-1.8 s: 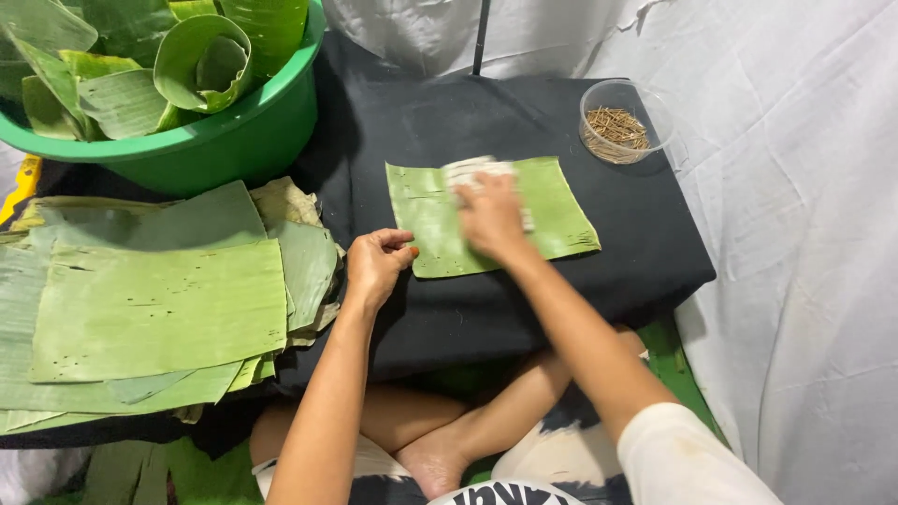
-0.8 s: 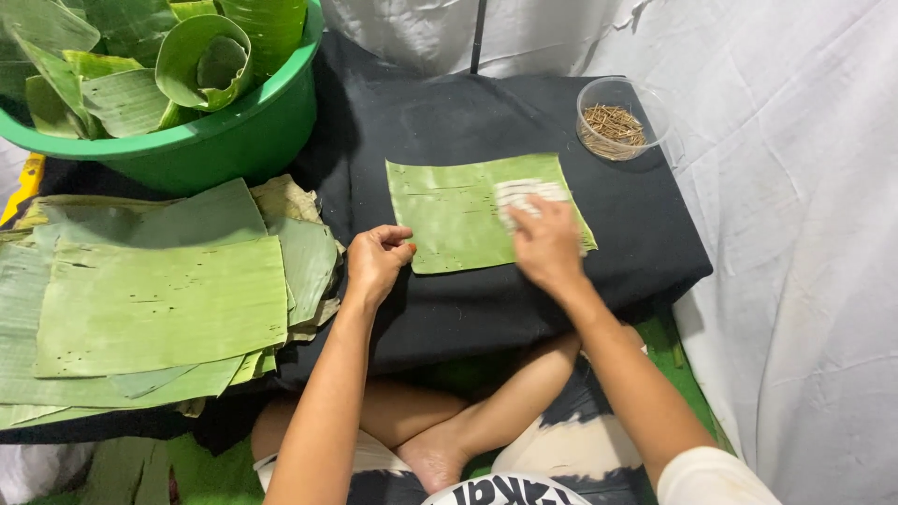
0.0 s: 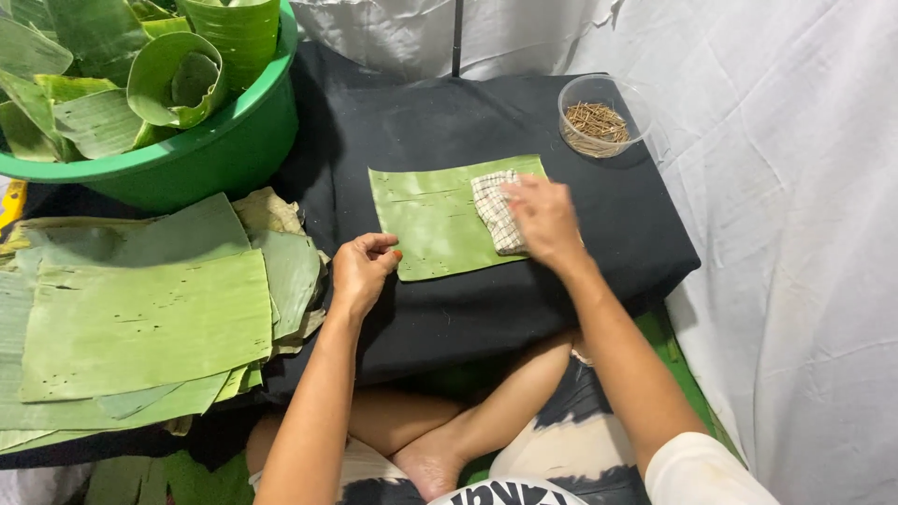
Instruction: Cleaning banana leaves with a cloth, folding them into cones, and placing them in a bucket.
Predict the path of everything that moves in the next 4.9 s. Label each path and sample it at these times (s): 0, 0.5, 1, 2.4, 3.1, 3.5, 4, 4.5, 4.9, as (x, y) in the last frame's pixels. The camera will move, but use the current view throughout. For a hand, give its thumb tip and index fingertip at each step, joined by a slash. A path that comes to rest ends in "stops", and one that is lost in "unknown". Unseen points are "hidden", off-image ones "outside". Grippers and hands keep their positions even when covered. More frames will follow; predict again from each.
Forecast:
green banana leaf piece: (463, 219) (466, 218) (467, 213) (476, 205) (469, 207) stops
white checkered cloth: (505, 212) (510, 215) (514, 205) (439, 221) (476, 214) (494, 197) (404, 196) (502, 204) (503, 205)
left hand: (398, 258)/(393, 242) (399, 249)/(394, 228) (540, 224)/(526, 189) (464, 238)/(457, 205) (501, 232)/(490, 199) (521, 213)/(513, 180) (431, 213)/(420, 184) (529, 217)/(519, 182) (418, 236)/(403, 207)
right hand: (518, 205)/(498, 194) (552, 210)/(550, 188) (555, 213)/(549, 193) (562, 210)/(558, 186) (561, 211)/(556, 188) (558, 212)/(553, 188) (558, 209)/(553, 185) (560, 208)/(556, 180) (549, 201)/(547, 187)

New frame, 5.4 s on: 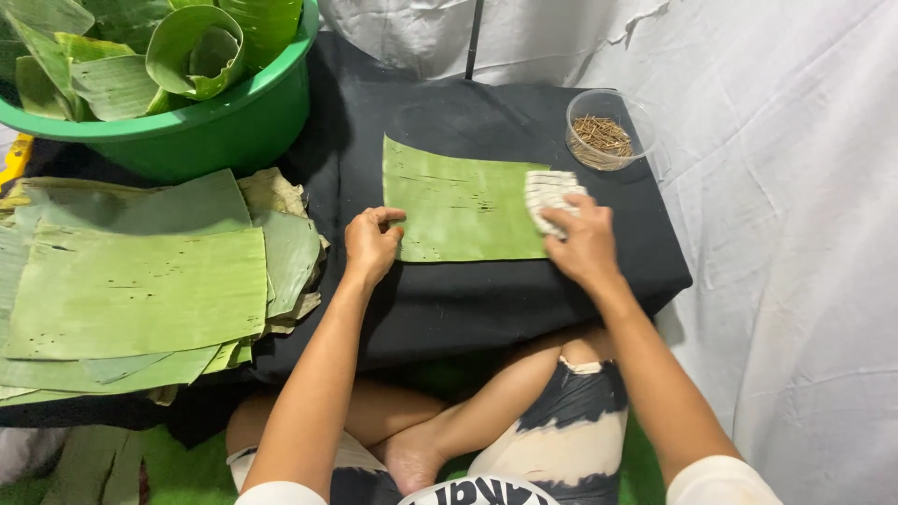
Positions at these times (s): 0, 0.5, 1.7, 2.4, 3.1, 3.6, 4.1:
white checkered cloth: (558, 203) (610, 209) (610, 209) (548, 178) (497, 181) (422, 208) (463, 220)
left hand: (400, 234)/(404, 218) (371, 208)/(371, 190) (384, 221)/(384, 188) (386, 225)/(387, 203) stops
right hand: (552, 240)/(545, 219) (554, 189)/(554, 168) (548, 215)/(540, 201) (560, 195)/(543, 172) (499, 201)/(484, 188) (423, 235)/(404, 224) (466, 246)/(447, 232)

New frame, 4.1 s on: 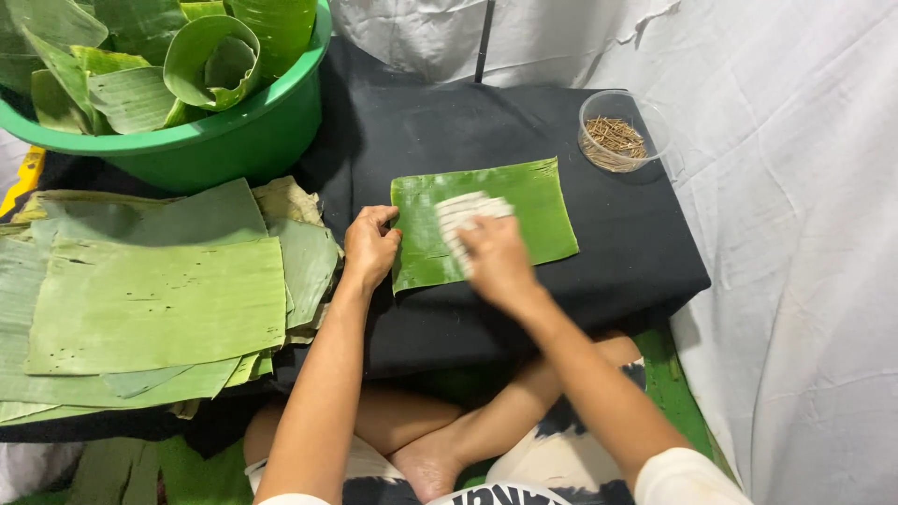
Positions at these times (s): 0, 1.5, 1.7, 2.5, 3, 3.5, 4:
white checkered cloth: (473, 226) (449, 203) (458, 204) (463, 203) (472, 229) (465, 225) (486, 194)
left hand: (397, 234)/(395, 211) (397, 238)/(396, 214) (396, 233)/(395, 212) (487, 230)/(475, 196) (489, 260)/(484, 224) (486, 253)/(481, 214) (504, 220)/(496, 186)
right hand: (476, 252)/(457, 238) (454, 215)/(438, 201) (532, 189)/(527, 165) (555, 203)/(554, 169) (556, 205)/(556, 174) stops

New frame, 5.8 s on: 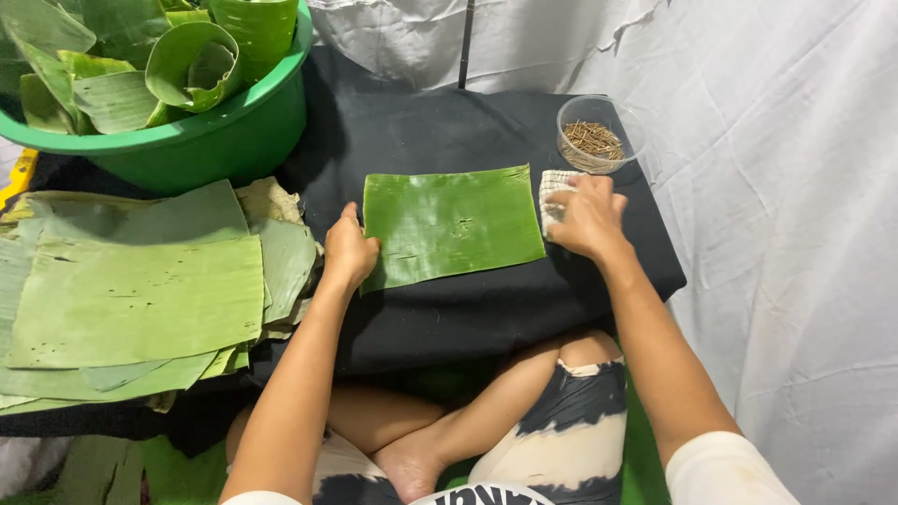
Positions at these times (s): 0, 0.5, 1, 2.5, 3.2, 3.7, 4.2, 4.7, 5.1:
green banana leaf piece: (452, 224) (444, 201) (437, 190) (453, 175) (456, 215) (450, 222) (443, 220) (444, 225) (447, 226)
white checkered cloth: (568, 205) (561, 186) stops
left hand: (376, 244)/(353, 210) (366, 212)/(376, 197) (345, 193)/(362, 171) (373, 203)/(353, 174) (406, 251)/(402, 221) (399, 223)/(404, 210) (386, 203)/(409, 190) (399, 211)/(411, 177) (392, 223)/(411, 197)
right hand: (553, 229)/(548, 206) (529, 181)/(547, 147) (533, 221)/(528, 211) (479, 228)/(476, 213) (507, 192)/(514, 171) (507, 184)/(511, 176) (521, 153)/(502, 184) (460, 198)/(454, 191) (471, 218)/(467, 214)

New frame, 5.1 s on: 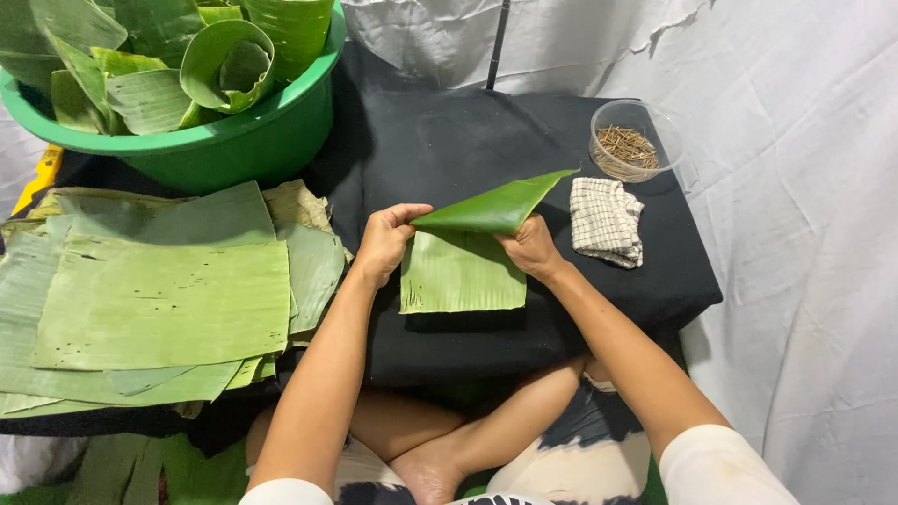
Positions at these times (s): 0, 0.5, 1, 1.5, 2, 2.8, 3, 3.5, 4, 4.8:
green banana leaf piece: (469, 240) (470, 243) (478, 233) (487, 246) (486, 245) (497, 252) (496, 228) (479, 175) (508, 164) (486, 233)
left hand: (411, 235)/(433, 209) (419, 221)/(421, 207) (420, 220)/(422, 197) (422, 222)/(427, 203) (430, 218)/(430, 202) (450, 253)/(460, 239) (449, 242)/(456, 222) (443, 222)/(436, 193) (501, 233)/(497, 190) (486, 228)/(471, 189)
right hand: (493, 231)/(489, 227) (499, 229)/(500, 221) (514, 216)/(514, 194) (496, 232)/(498, 214) (504, 229)/(510, 174) (511, 219)/(487, 208) (530, 183)/(540, 121) (511, 198)/(532, 169) (531, 183)/(531, 176) (495, 234)/(495, 211)

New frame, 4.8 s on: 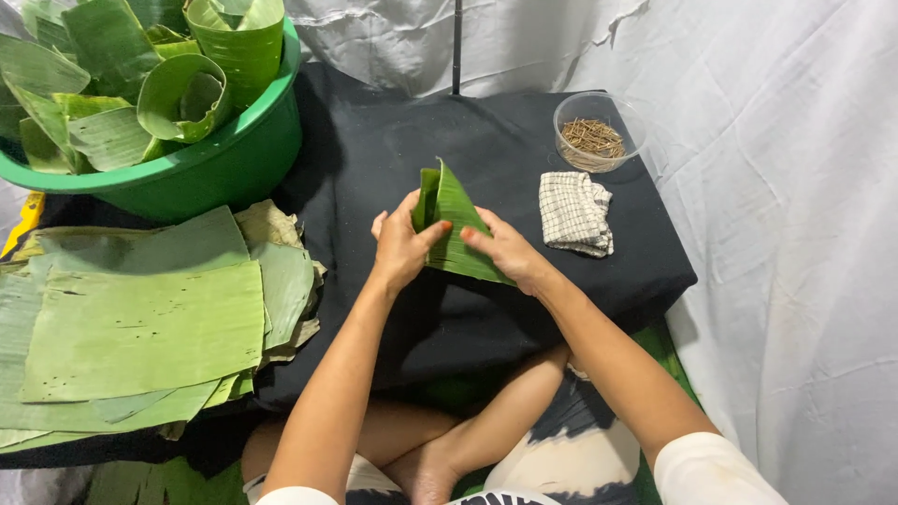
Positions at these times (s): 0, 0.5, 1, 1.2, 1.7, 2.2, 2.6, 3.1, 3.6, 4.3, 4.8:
green banana leaf piece: (455, 231) (446, 208) (462, 205) (467, 197) (478, 143) (525, 138) (521, 140) (522, 141) stops
small wooden pin: hidden hidden hidden hidden hidden hidden hidden hidden hidden (580, 147) (535, 160)
left hand: (453, 227)/(436, 190) (420, 172)/(429, 190) (463, 188)/(462, 192) (482, 190)/(473, 187) (482, 160)/(421, 87) (524, 148)/(530, 125) (519, 151)/(521, 130) (518, 154)/(520, 133) (523, 154)/(525, 133) stops
right hand: (462, 232)/(462, 210) (476, 262)/(475, 200) (493, 250)/(485, 204) (506, 243)/(495, 202) (550, 165)/(548, 152) (589, 136)/(586, 123) (597, 149)/(591, 142) (589, 162)/(592, 165) (589, 161)/(586, 165) (586, 148)/(581, 139) (544, 167)/(539, 160)

